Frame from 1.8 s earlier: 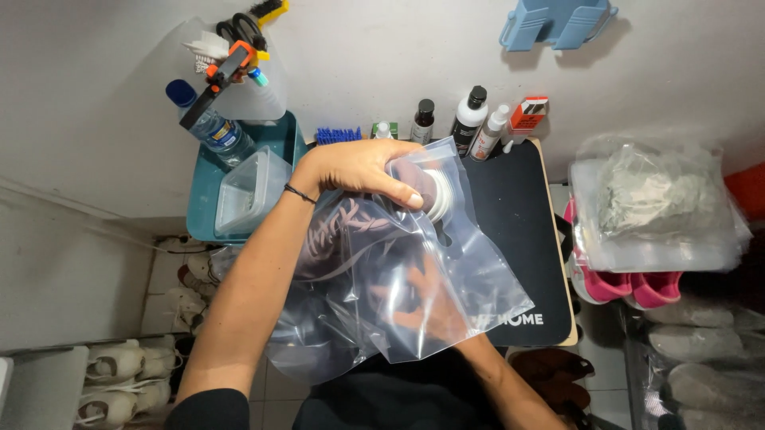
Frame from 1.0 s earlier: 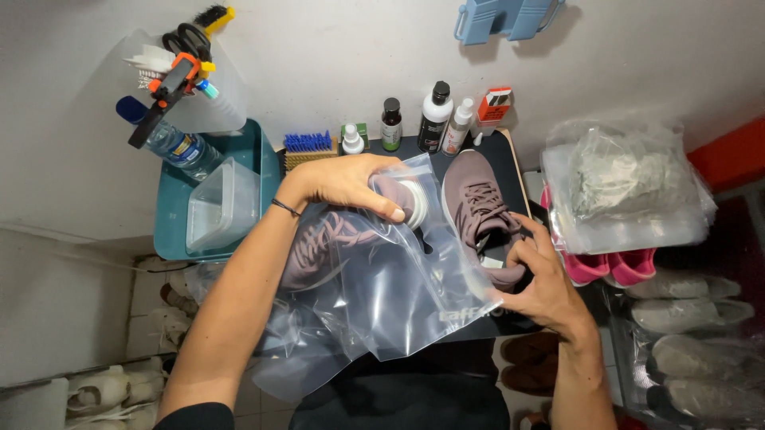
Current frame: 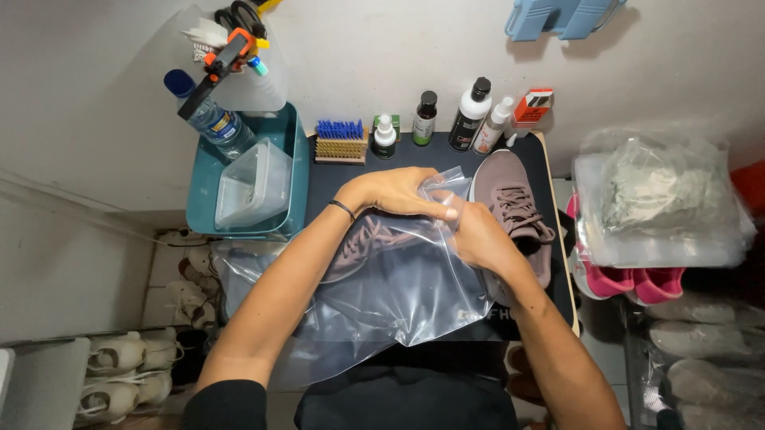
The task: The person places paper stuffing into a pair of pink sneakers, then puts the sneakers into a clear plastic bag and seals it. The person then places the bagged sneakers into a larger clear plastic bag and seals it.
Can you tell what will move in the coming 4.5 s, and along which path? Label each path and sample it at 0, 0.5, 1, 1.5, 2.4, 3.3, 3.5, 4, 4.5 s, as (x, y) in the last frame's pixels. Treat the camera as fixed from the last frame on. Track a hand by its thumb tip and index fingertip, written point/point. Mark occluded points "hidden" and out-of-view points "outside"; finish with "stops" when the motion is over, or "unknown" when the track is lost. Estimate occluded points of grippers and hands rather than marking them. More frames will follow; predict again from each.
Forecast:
pink sneaker: (377, 239) (366, 239) (364, 246) (317, 250) (332, 252) stops
pink sneaker: (514, 215) (514, 215) (514, 215) (514, 215) (514, 215) (514, 215) (515, 224) (539, 218) (589, 199)
clear plastic zip bag: (365, 284) (354, 280) (363, 276) (351, 272) (333, 285) (369, 265) (376, 263) stops
left hand: (457, 208)/(444, 188) (429, 177)/(429, 183) (439, 172)/(441, 181) (398, 200)/(403, 193) (342, 281)/(316, 247) (455, 277)/(461, 265) (482, 285)/(486, 276) (491, 272)/(502, 259) (506, 256)/(518, 218)
right hand: (437, 238)/(433, 204) (435, 223)/(424, 203) (413, 222)/(406, 207) (418, 214)/(412, 201) (404, 233)/(401, 215) (529, 273)/(569, 244) (499, 287)/(553, 247) (538, 260)/(592, 241) (606, 213)/(674, 201)

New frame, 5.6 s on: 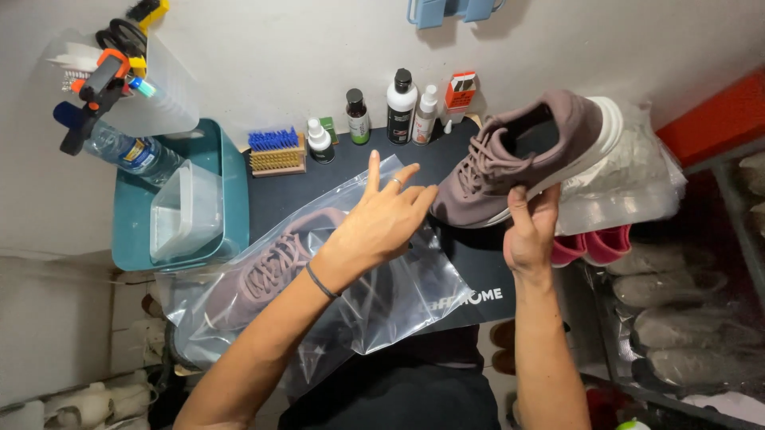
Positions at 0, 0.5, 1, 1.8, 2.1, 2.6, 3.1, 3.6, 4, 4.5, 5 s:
pink sneaker: (275, 266) (275, 266) (275, 266) (275, 266) (275, 266) (275, 266) (275, 266) (275, 266) (275, 266) (299, 277) (332, 305)
pink sneaker: (524, 158) (501, 177) (445, 214) (397, 272) (379, 284) (375, 290) (366, 294) (357, 302) (353, 304) (372, 280) (407, 263)
clear plastic zip bag: (320, 275) (323, 284) (316, 284) (312, 288) (313, 286) (316, 287) (330, 288) (332, 291) (323, 297) (335, 284) (364, 284)
left hand: (414, 215)/(431, 187) (430, 230)/(430, 219) (431, 223)/(429, 215) (446, 227)/(444, 222) (454, 229)/(454, 222) (449, 240)/(454, 228) (391, 195)/(376, 196) (388, 193)/(382, 200) (349, 195)/(348, 181) (339, 201)/(326, 213) (341, 199)/(335, 220)
right hand: (514, 183)/(548, 152) (515, 193)/(518, 164) (445, 240)/(459, 192) (468, 208)/(448, 204) (439, 230)/(423, 222) (434, 250)/(426, 253) (441, 292)/(429, 254) (426, 301)/(413, 266) (434, 250)/(433, 241) (420, 211)/(422, 211) (404, 160)/(411, 161)

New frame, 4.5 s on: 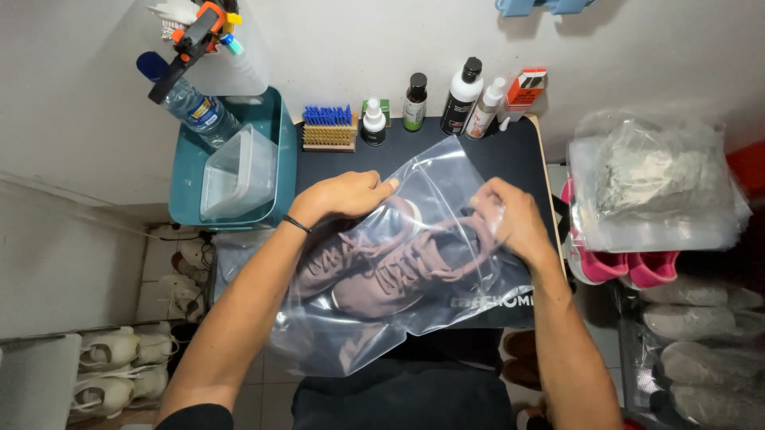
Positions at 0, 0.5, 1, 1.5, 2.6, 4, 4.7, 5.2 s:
pink sneaker: (344, 251) (370, 282) (377, 276) (374, 274) (384, 294) (343, 418) (341, 429) outside
pink sneaker: (412, 265) (449, 254) (446, 263) (443, 270) (444, 257) (440, 334) (422, 356) (418, 359)
clear plastic zip bag: (377, 263) (403, 268) (411, 262) (408, 262) (412, 269) (405, 306) (394, 320) (387, 324)
left hand: (396, 181)/(376, 192) (394, 180)/(383, 201) (412, 165)/(423, 177) (410, 164)/(415, 180) (349, 178)/(365, 183) (310, 264)/(343, 259) (303, 278)/(326, 253) (310, 332)/(350, 273)
right hand: (472, 203)/(472, 204) (463, 150)/(468, 151) (479, 189)/(472, 176) (486, 159)/(487, 189) (503, 155)/(519, 151) (564, 246)/(524, 259) (484, 311)/(455, 250) (462, 280)/(440, 267)

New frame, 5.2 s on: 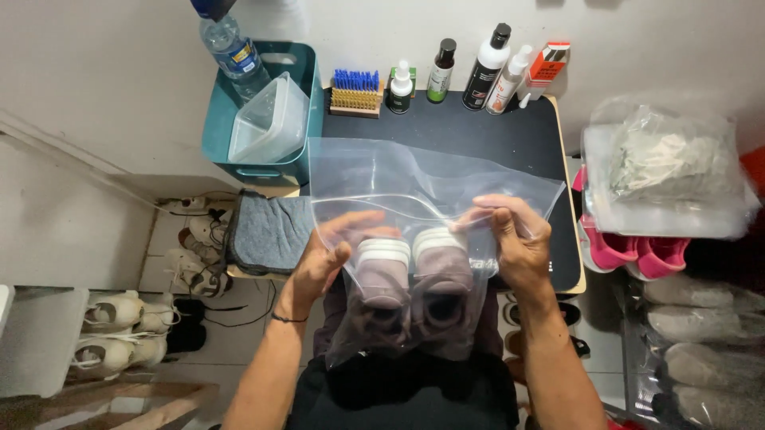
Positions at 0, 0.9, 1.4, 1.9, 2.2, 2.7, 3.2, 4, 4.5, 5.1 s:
pink sneaker: (380, 296) (386, 291) (390, 292) (391, 282) stops
pink sneaker: (442, 289) (447, 285) (451, 284) stops
clear plastic zip bag: (416, 248) (419, 244) (424, 244) (429, 232) (427, 238) (430, 244) stops
left hand: (345, 243)/(380, 205) (343, 222)/(365, 207) (325, 208)/(350, 189) (322, 186)/(350, 189) (328, 189)/(350, 191) (326, 191)/(339, 199) (322, 188)/(332, 195) stops
right hand: (493, 204)/(469, 199) (490, 231)/(469, 215) (517, 211)/(497, 204) (539, 200)/(531, 206) (537, 196)/(535, 204) (545, 202)/(535, 211) (556, 199)/(547, 207) (534, 200)/(525, 205) (527, 199)/(521, 201) (525, 199)/(514, 201)

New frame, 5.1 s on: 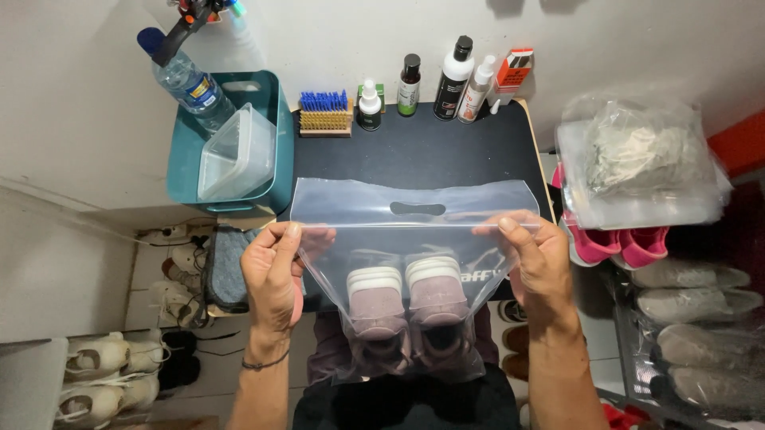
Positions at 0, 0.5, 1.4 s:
left hand: (293, 224)/(308, 229) (299, 224)/(310, 228) (316, 226)/(330, 229)

